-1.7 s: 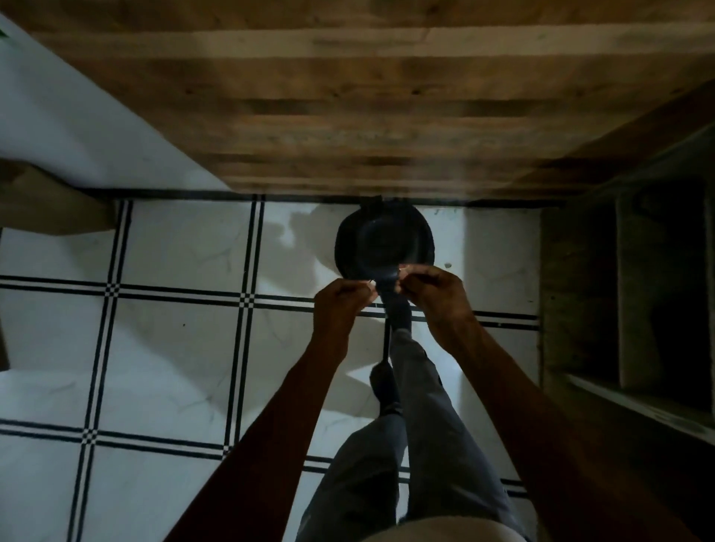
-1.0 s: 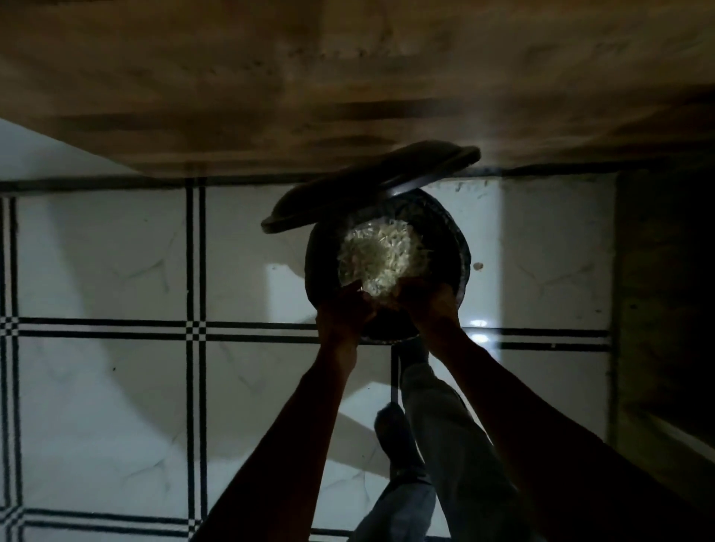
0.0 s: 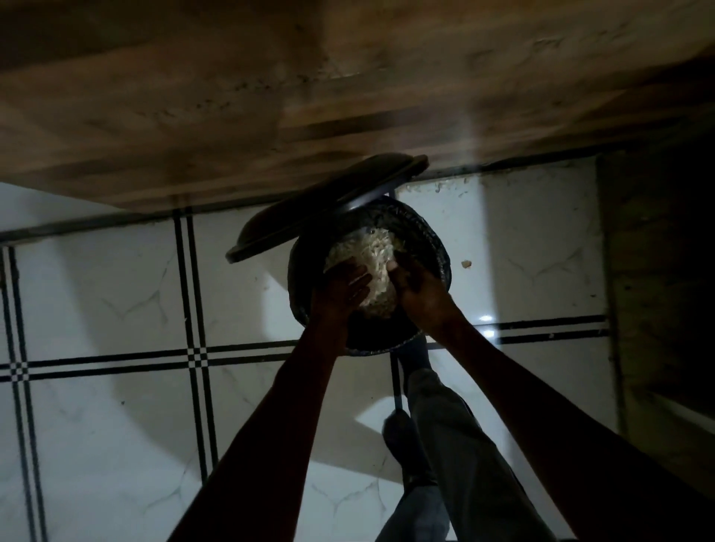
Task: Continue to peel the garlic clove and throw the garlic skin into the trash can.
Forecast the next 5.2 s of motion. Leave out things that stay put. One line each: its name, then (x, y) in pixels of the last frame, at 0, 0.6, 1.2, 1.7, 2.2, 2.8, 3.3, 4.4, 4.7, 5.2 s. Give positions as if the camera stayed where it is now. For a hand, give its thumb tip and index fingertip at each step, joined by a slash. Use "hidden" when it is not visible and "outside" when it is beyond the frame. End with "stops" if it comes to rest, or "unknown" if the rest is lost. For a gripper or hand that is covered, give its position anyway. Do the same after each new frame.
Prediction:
left hand: (334, 281)/(349, 272) outside unknown

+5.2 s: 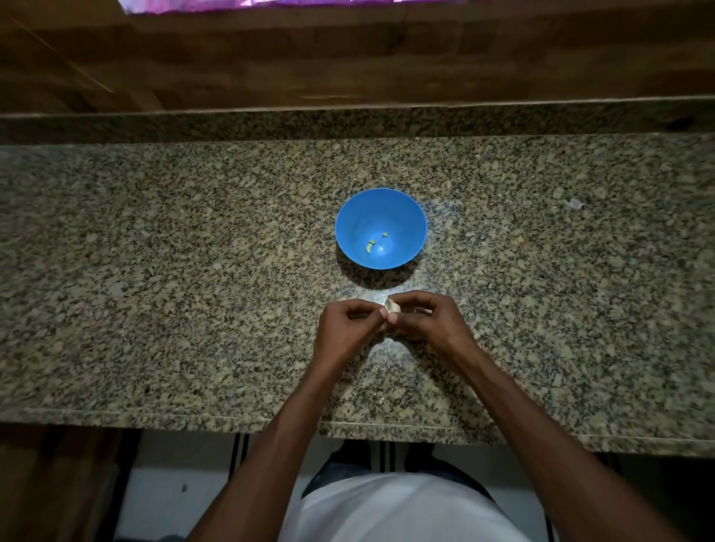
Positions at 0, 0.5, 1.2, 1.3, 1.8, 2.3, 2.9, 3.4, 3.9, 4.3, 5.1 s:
garlic bulb with stem: (392, 306) (387, 305) (397, 300) (404, 299) stops
small garlic clove: hidden hidden hidden (384, 314) (381, 319) (376, 320) (382, 327) hidden hidden hidden (381, 328)
left hand: (385, 312)/(381, 311) (390, 308)/(382, 310) (392, 309)/(379, 311) (385, 315)/(376, 309) (378, 317)/(380, 312) (372, 325)/(372, 318) (347, 320)/(349, 311) (357, 325)/(354, 310) (358, 327)/(355, 311) (355, 328)/(355, 313) (367, 326)/(376, 320)
right hand: (387, 317)/(390, 304) (387, 312)/(386, 299) (390, 305)/(394, 296) (398, 303)/(402, 292) (397, 314)/(393, 304) (382, 321)/(376, 317) (389, 325)/(382, 328) (395, 337)/(395, 342) (386, 329)/(391, 335) (389, 329)/(386, 333) (385, 328)/(383, 332)

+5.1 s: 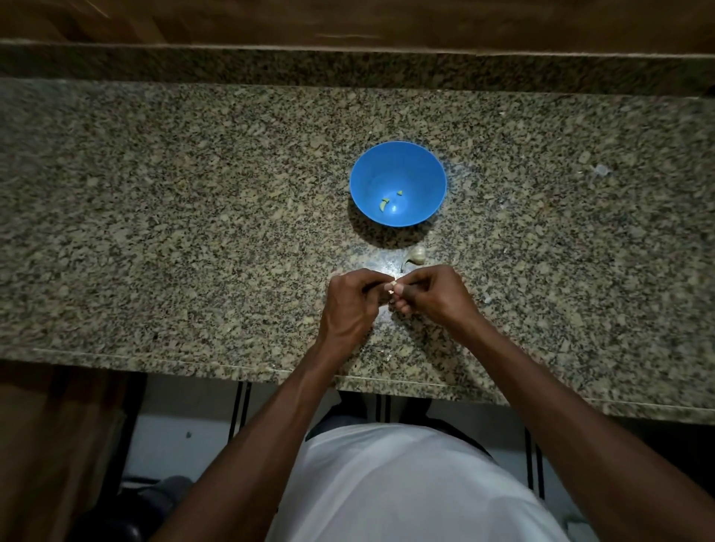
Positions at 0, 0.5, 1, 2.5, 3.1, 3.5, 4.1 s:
small garlic clove: (392, 287) (382, 295) (384, 300) (384, 298) (382, 294) (380, 293) (386, 290)
left hand: (378, 284)/(388, 279) (378, 296)/(377, 290) (374, 297)/(378, 301) (379, 298)/(381, 304) (374, 282)/(374, 302) (373, 280)/(380, 304) (387, 294)/(379, 290)
right hand: (396, 288)/(395, 291) (388, 294)/(387, 298) (389, 295)/(389, 305) (387, 292)/(385, 298) (387, 290)/(381, 294) (389, 291)/(382, 289) (388, 289)/(388, 292)

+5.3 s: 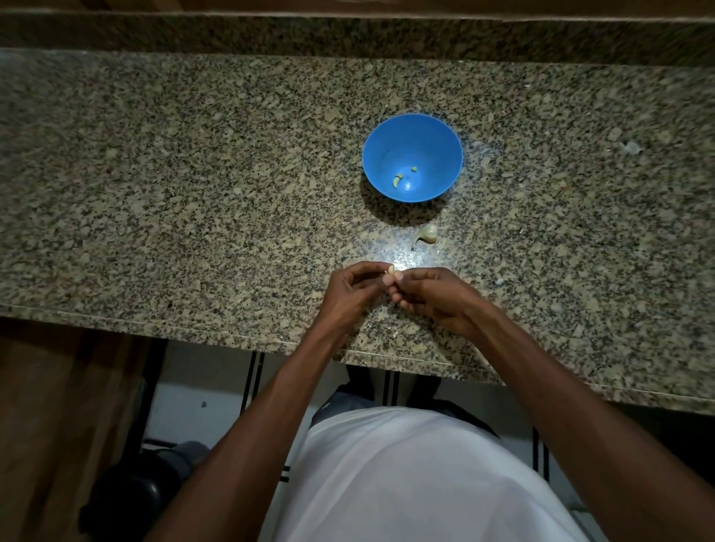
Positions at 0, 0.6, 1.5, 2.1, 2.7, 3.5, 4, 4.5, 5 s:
left hand: (392, 280)/(390, 272) (382, 276)/(381, 259) (388, 278)/(373, 253) (389, 277)/(362, 255) (369, 276)/(367, 254) (380, 280)/(379, 277) (384, 270)/(384, 268) (382, 264)/(380, 266) (379, 262)/(380, 268)
right hand: (395, 279)/(387, 286) (393, 277)/(394, 275) (403, 281)/(394, 279) (408, 289)/(398, 281) (399, 275)/(399, 274) (406, 281)/(403, 276) (397, 274)/(396, 272) (397, 272)/(391, 267) (393, 269)/(389, 270)

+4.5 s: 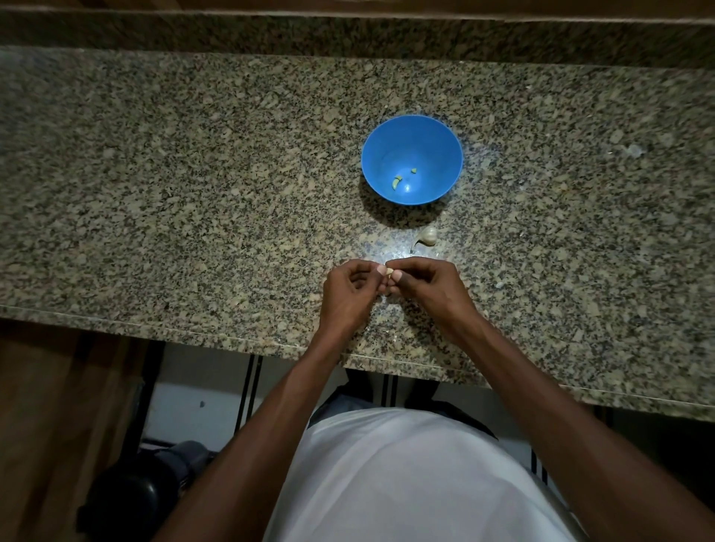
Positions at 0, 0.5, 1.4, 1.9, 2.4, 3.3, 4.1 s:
left hand: (381, 267)/(378, 269) (378, 265)/(379, 271) (390, 277)/(387, 267) (375, 278)/(379, 276) (385, 278)/(381, 274) (380, 275)/(378, 279) (387, 283)/(383, 279)

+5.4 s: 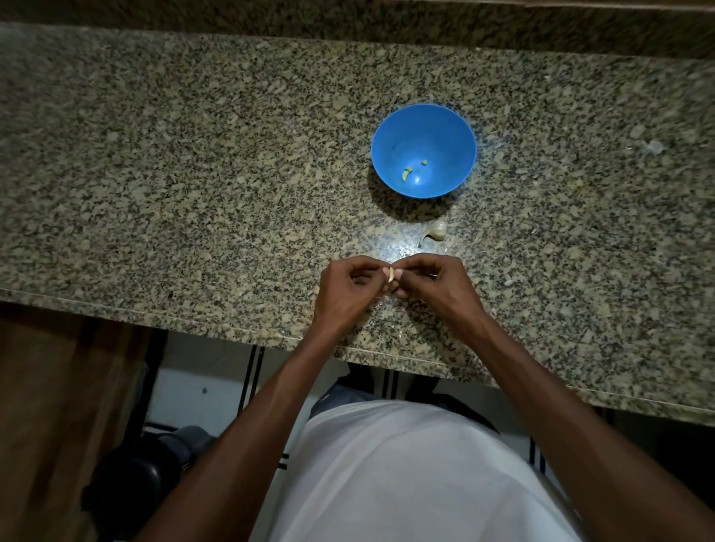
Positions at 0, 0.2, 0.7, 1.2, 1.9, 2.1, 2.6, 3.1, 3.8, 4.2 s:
left hand: (389, 273)/(386, 268) (387, 272)/(385, 266) (390, 273)/(388, 266) (392, 279)/(387, 272) (386, 277)/(382, 275) (389, 276)/(383, 274) (385, 273)/(386, 271) (389, 278)/(389, 272) (386, 273)/(378, 273) (371, 276)/(371, 270)

